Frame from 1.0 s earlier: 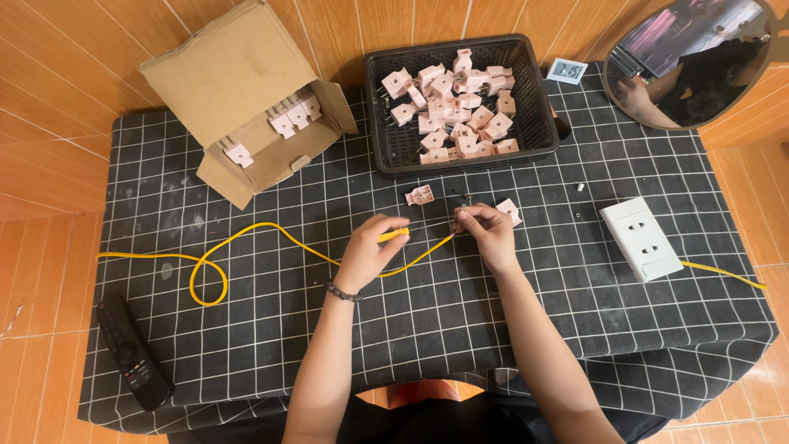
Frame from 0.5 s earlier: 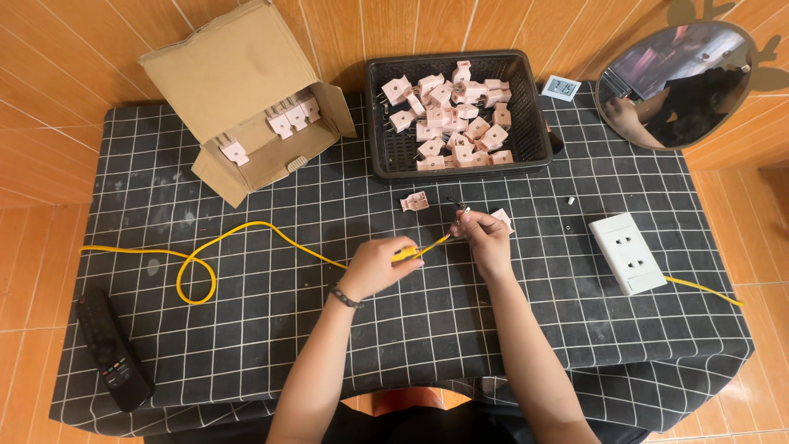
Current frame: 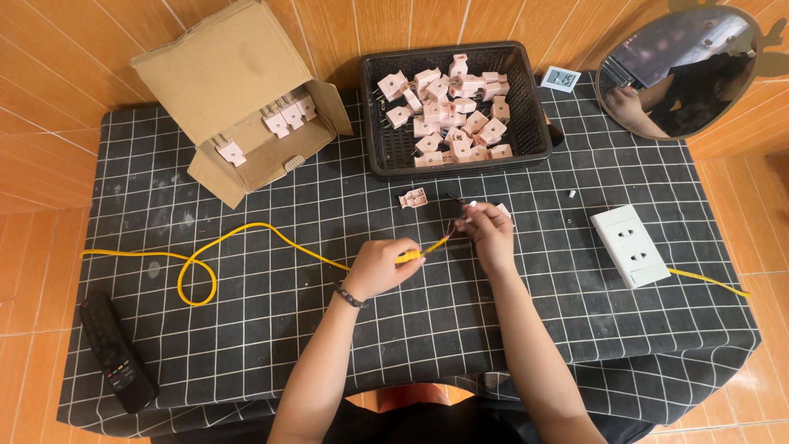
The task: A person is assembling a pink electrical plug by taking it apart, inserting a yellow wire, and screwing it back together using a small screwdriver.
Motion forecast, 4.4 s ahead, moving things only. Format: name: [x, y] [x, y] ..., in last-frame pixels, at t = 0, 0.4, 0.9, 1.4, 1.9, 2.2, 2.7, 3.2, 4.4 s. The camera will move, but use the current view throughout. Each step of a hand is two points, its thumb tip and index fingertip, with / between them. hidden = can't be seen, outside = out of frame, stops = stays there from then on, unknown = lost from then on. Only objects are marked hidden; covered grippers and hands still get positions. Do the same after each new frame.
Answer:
yellow-handled screwdriver: [408, 257] [403, 246] [409, 251] [408, 257] [398, 243] [390, 235] [399, 239] [403, 240] [399, 220]
pink plug casing half: [503, 212] [503, 212] [503, 212] [503, 212] [498, 216] [438, 225] [428, 233] [434, 238] [460, 208]
metal plug prong: [470, 208] [465, 206] [429, 247] [429, 257] [420, 237] [414, 229] [418, 233] [424, 237] [463, 196]
left hand: [421, 260]/[420, 250] [416, 247]/[417, 237] [414, 249]/[425, 240] [417, 255]/[422, 253] [409, 242]/[411, 238] [400, 232]/[401, 229] [409, 236]/[410, 233] [411, 239]/[413, 235] [399, 229]/[397, 208]
right hand: [472, 208]/[469, 207] [468, 212]/[463, 206] [426, 245]/[429, 228] [428, 248]/[427, 229] [487, 217]/[503, 199] [448, 204]/[427, 207] [414, 243]/[411, 243] [417, 248]/[410, 234] [464, 200]/[453, 197]

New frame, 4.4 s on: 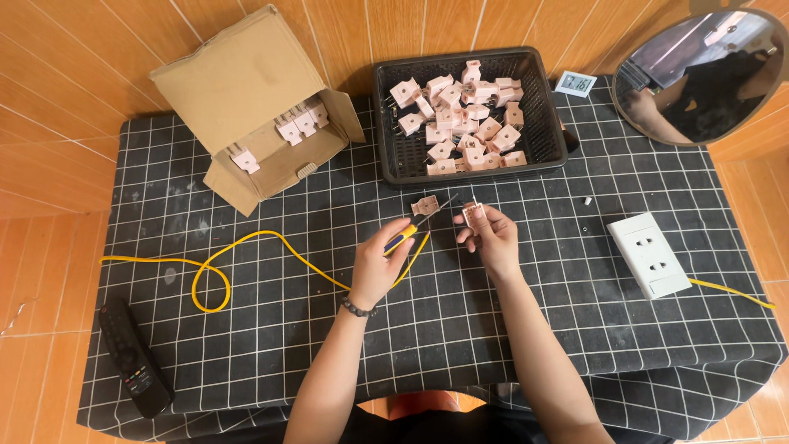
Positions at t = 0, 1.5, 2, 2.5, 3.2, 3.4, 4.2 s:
yellow-handled screwdriver: [411, 229] [422, 241] stops
left hand: [411, 239]/[409, 218] [411, 241]/[414, 244] [415, 240]/[417, 225] [421, 243]/[425, 230] [423, 243]/[428, 226] [418, 241]/[424, 223] [415, 243]/[415, 223]
right hand: [477, 208]/[465, 205] [465, 219]/[466, 205] stops

